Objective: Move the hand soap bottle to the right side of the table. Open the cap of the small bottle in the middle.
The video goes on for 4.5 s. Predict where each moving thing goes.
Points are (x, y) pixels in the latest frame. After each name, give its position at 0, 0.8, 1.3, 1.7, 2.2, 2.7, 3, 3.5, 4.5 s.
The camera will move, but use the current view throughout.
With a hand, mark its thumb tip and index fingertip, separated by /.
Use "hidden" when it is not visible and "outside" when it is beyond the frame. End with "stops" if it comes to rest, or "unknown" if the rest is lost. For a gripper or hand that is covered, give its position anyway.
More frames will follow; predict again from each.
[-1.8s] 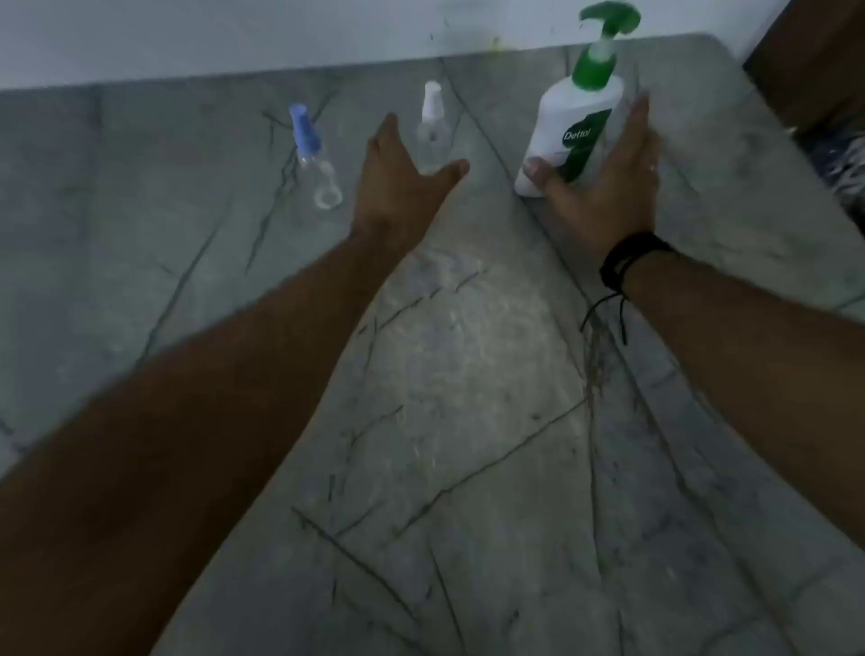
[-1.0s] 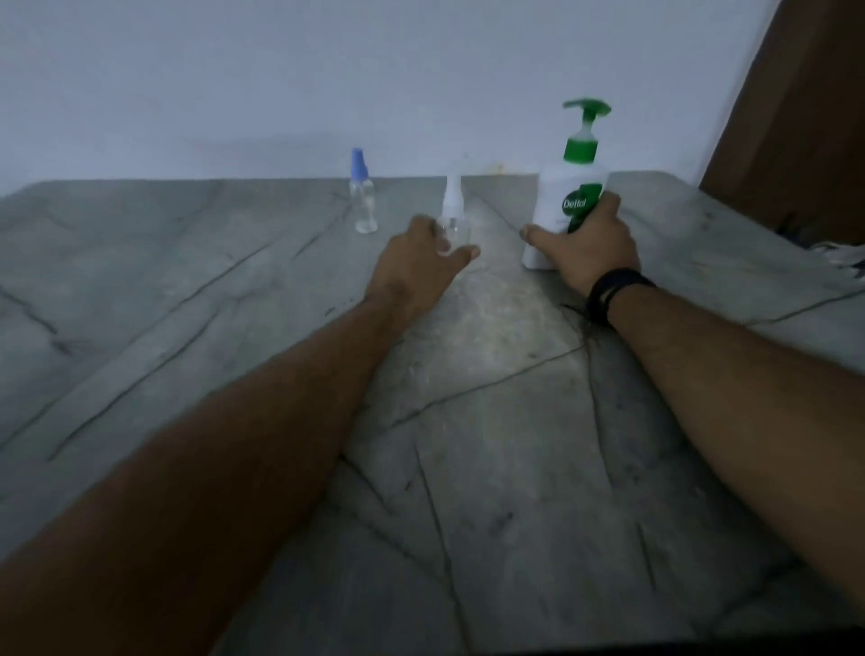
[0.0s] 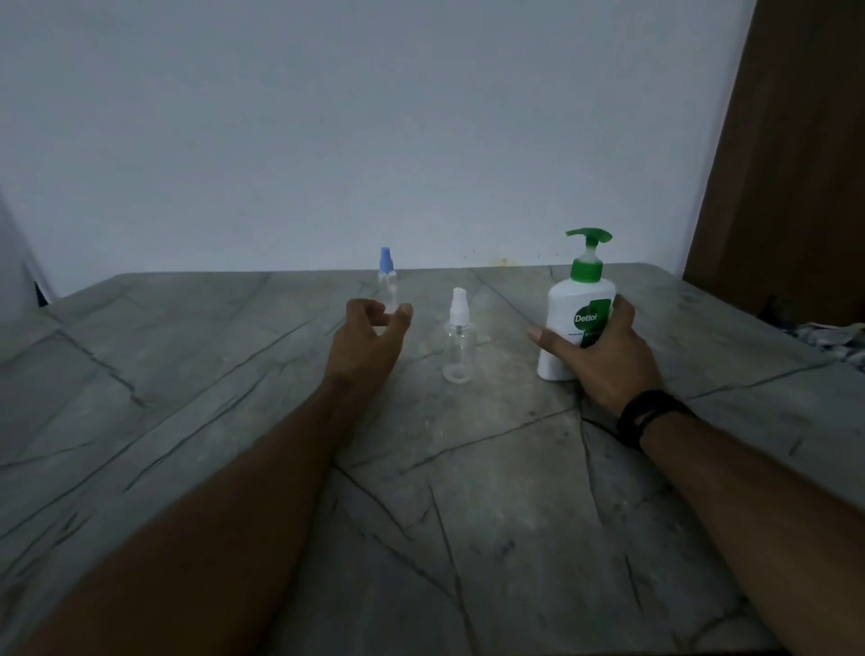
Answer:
small clear spray bottle with blue cap: (387, 280) (385, 275) (361, 309) (352, 329) stops
left hand: (409, 304)/(386, 310) (402, 292)/(380, 292) (382, 329)/(353, 325) (383, 347)/(330, 322) (369, 319)/(344, 325) (439, 329)/(436, 322) (459, 302)/(463, 291) (484, 297)/(471, 307) (465, 300)/(453, 278)
right hand: (531, 330)/(601, 292) (541, 330)/(594, 293) (536, 330)/(600, 291) (534, 334)/(609, 286) (462, 331)/(502, 265) (440, 348)/(468, 315) (444, 342)/(471, 311) (445, 341)/(464, 318) (446, 344)/(465, 310)

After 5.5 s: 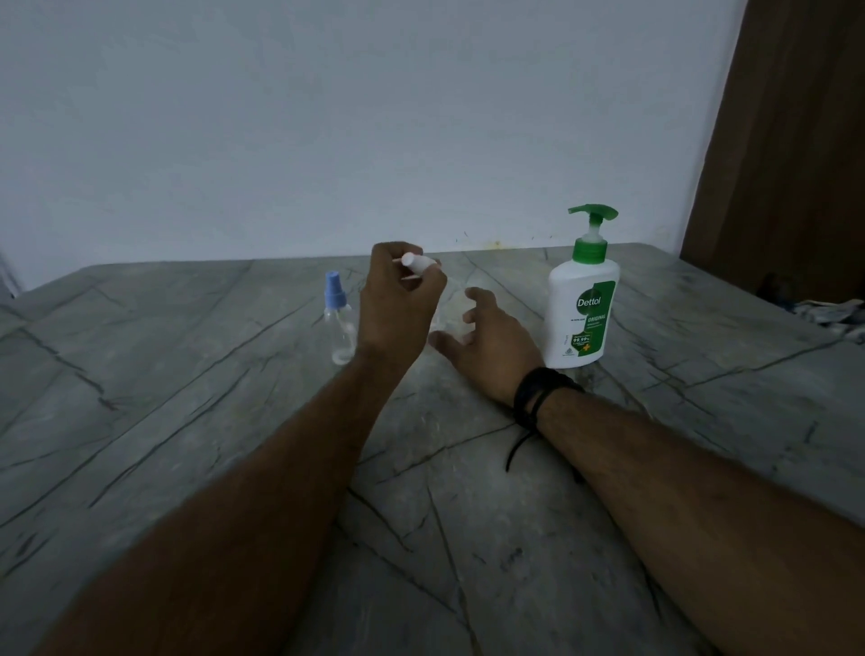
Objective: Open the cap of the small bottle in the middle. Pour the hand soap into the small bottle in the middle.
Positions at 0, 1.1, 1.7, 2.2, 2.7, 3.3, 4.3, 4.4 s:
white Dettol soap bottle with green pump: (582, 303) (582, 303) (582, 303) (582, 303) (582, 303) (572, 303) (537, 330) (540, 332)
small clear bottle: (451, 325) hidden (456, 294) (458, 314) stops
white spray cap: (419, 264) (426, 300) hidden hidden hidden hidden hidden hidden
left hand: (429, 264)/(419, 259) (439, 300)/(430, 291) (442, 306)/(427, 295) (471, 306)/(444, 290) (476, 310)/(452, 294) stops
right hand: (431, 331)/(466, 287) (458, 306)/(467, 288) (447, 317)/(471, 308) (458, 336)/(469, 280) (538, 264)/(645, 158) (544, 290)/(607, 199) (493, 341)/(446, 259) (493, 344)/(446, 264)

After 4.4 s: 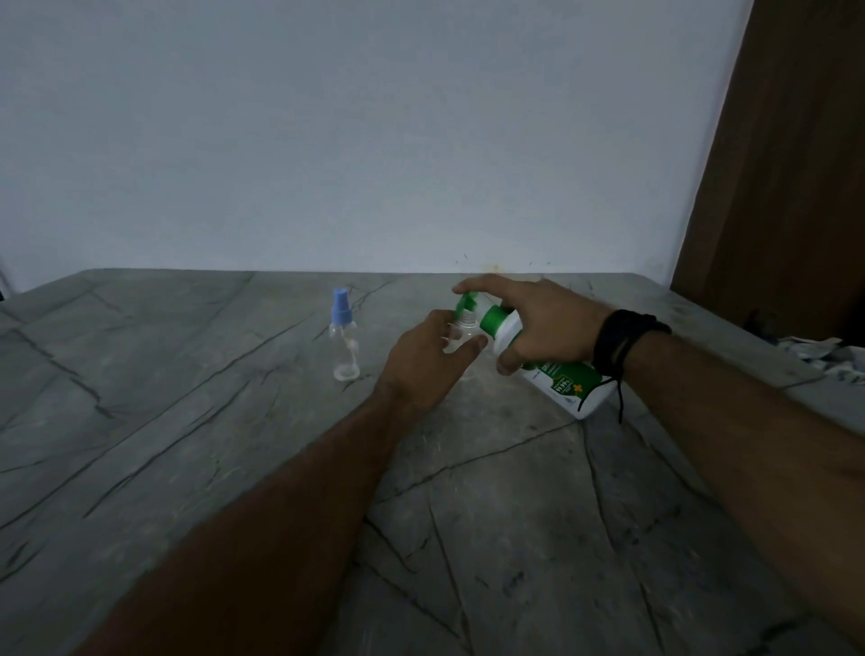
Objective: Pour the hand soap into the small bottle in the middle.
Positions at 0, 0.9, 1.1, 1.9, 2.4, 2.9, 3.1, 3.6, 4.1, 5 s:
left hand: (481, 333)/(457, 315) (482, 331)/(456, 313) (480, 333)/(455, 313) (471, 308)/(470, 274) (481, 296)/(473, 284) (496, 333)/(451, 288) (488, 337)/(459, 312) (486, 338)/(465, 315) (491, 350)/(468, 336) (490, 351)/(468, 339)
right hand: (496, 368)/(453, 287) (507, 344)/(465, 276) (506, 355)/(464, 281) (509, 363)/(476, 264) (500, 366)/(476, 258) (502, 363)/(478, 276) (500, 362)/(478, 278) (484, 369)/(473, 269) (486, 362)/(481, 298) (482, 360)/(481, 291)

